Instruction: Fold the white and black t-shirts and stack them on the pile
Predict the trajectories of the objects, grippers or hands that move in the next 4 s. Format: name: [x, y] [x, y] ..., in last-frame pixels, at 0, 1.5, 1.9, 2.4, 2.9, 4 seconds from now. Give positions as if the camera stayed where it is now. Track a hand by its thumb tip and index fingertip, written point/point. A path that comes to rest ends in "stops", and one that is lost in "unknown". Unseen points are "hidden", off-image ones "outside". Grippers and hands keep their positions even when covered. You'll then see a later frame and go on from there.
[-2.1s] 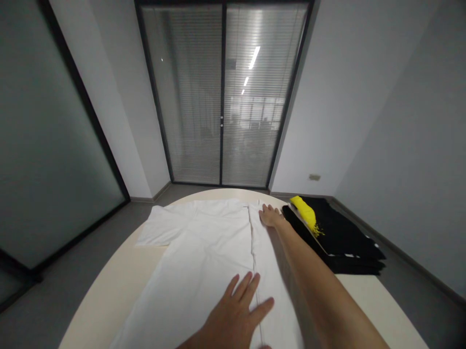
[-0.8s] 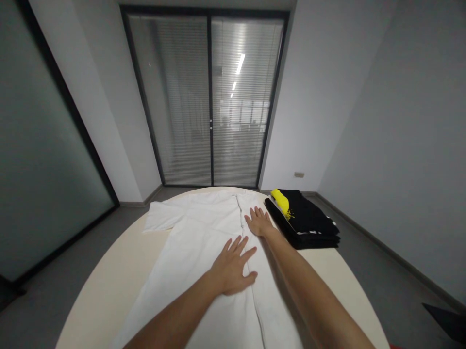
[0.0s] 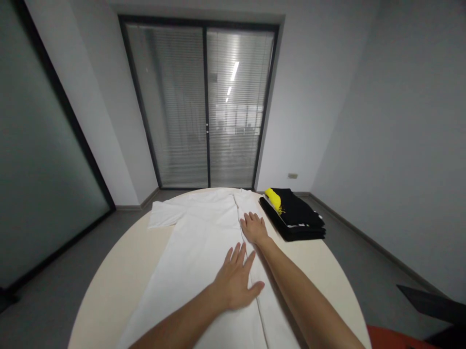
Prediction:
white t-shirt: [213, 257] [219, 265] [218, 264] [216, 261] [218, 262] [224, 261]
left hand: [264, 286]/[255, 254] outside outside outside outside/[287, 318] [205, 242]/[198, 229]
right hand: [242, 219]/[245, 215] [246, 234]/[246, 224] [240, 230]/[245, 227] [242, 221]/[243, 225] [242, 227]/[244, 218] [248, 231]/[251, 221]

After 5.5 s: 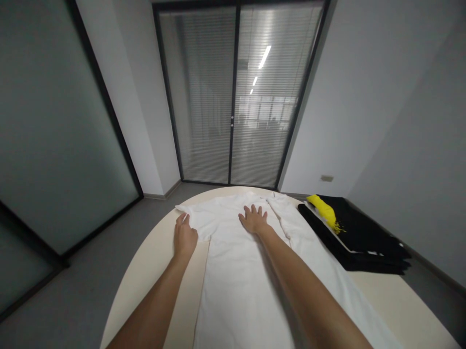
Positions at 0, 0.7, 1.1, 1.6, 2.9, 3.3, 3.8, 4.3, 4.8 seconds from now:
white t-shirt: [256, 264] [258, 273] [260, 276] [260, 276] [260, 271] [258, 269] [260, 258] [263, 253] [264, 255]
left hand: [190, 229]/[190, 213] [192, 222]/[185, 213] [202, 224]/[203, 211] [221, 248]/[227, 228] [213, 240]/[217, 236] [216, 234]/[216, 237] [215, 237]/[219, 227] stops
right hand: [240, 214]/[245, 207] [225, 236]/[229, 223] [233, 226]/[232, 220] [238, 227]/[239, 214] [245, 227]/[244, 216] [239, 220]/[235, 212] [226, 202]/[225, 200] [222, 195]/[222, 195] [219, 207]/[216, 201]

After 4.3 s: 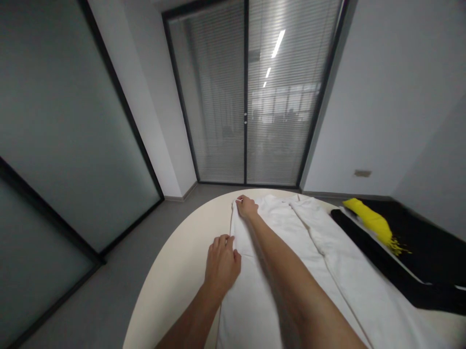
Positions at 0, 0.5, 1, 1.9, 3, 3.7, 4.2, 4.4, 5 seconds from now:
white t-shirt: [291, 271] [292, 274] [291, 273] [291, 299] [290, 304] [303, 310] [332, 319] [334, 319] [346, 340]
left hand: [233, 250]/[235, 238] [235, 251]/[236, 240] [234, 250]/[235, 241] [237, 255]/[232, 241] [231, 337]/[231, 319] outside outside outside outside
right hand: [239, 200]/[238, 200] [235, 214]/[232, 207] [231, 213]/[231, 206] [261, 245]/[258, 237] [225, 239]/[228, 227] [243, 234]/[239, 223] [282, 242]/[278, 223] [289, 243]/[281, 223] [322, 267]/[314, 250]

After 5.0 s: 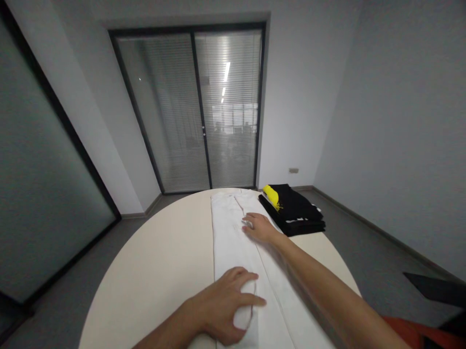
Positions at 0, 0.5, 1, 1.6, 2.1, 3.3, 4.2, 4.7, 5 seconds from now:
white t-shirt: [248, 260] [247, 260] [247, 257] [236, 252] [233, 252] [238, 261] stops
left hand: [245, 341]/[265, 305] outside/[282, 333] [226, 258]/[224, 243] [207, 239]/[207, 228] [221, 256]/[224, 242] [231, 307]/[231, 305] [246, 344]/[259, 308] outside/[265, 310] outside/[273, 346]
right hand: [244, 229]/[242, 221] [248, 230]/[245, 225] [246, 232]/[248, 217] [236, 223]/[241, 213] [234, 221]/[239, 210] [244, 246]/[244, 232] [244, 247]/[244, 232] [245, 249]/[244, 233] [248, 261]/[245, 245]

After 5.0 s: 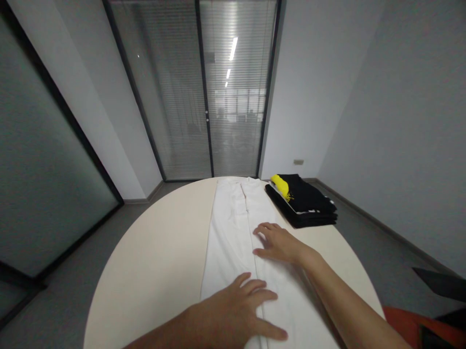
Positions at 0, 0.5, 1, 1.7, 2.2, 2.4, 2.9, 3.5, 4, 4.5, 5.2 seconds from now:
white t-shirt: [246, 250] [245, 249] [244, 248] [247, 247] [248, 248] [249, 248] [249, 248] [249, 247] [249, 245] [249, 245] [245, 236]
left hand: [265, 348]/[286, 339] [251, 306]/[262, 285] [251, 306]/[262, 283] [248, 287]/[252, 290] [252, 288]/[256, 288] [254, 286]/[256, 289] [255, 305]/[267, 293] [261, 303]/[268, 299] [256, 313]/[270, 288] [259, 298]/[268, 277] [253, 289]/[262, 258]
right hand: [256, 251]/[253, 234] [255, 232]/[254, 233] [237, 220]/[231, 218] [241, 221]/[236, 220] [245, 221]/[240, 220] [247, 220]/[241, 219] [254, 222]/[247, 218] [252, 217]/[250, 219] [255, 231]/[247, 225] [254, 239]/[247, 231] [235, 200]/[238, 198]

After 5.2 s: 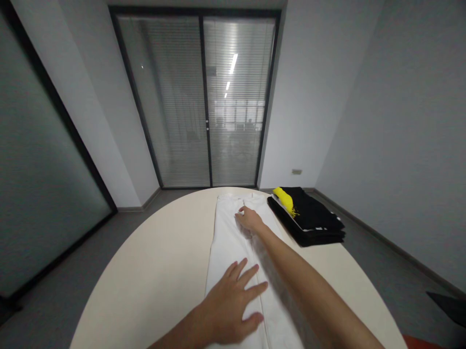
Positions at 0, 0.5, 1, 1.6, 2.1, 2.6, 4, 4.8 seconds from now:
white t-shirt: [249, 257] [248, 253] [248, 254] [250, 257] [251, 260] [251, 260] [247, 260] [250, 270]
left hand: [262, 326]/[270, 285] [264, 325]/[270, 284] [263, 324]/[270, 283] [259, 326]/[270, 285] [251, 298]/[261, 291] [250, 299]/[269, 293] [249, 274]/[243, 252] [259, 339]/[270, 293]
right hand: [237, 214]/[240, 211] [241, 211]/[239, 211] [246, 209]/[244, 208] [250, 217]/[248, 219] [255, 231]/[248, 233] [254, 232]/[246, 231] [236, 231]/[240, 217] [262, 267]/[258, 262]

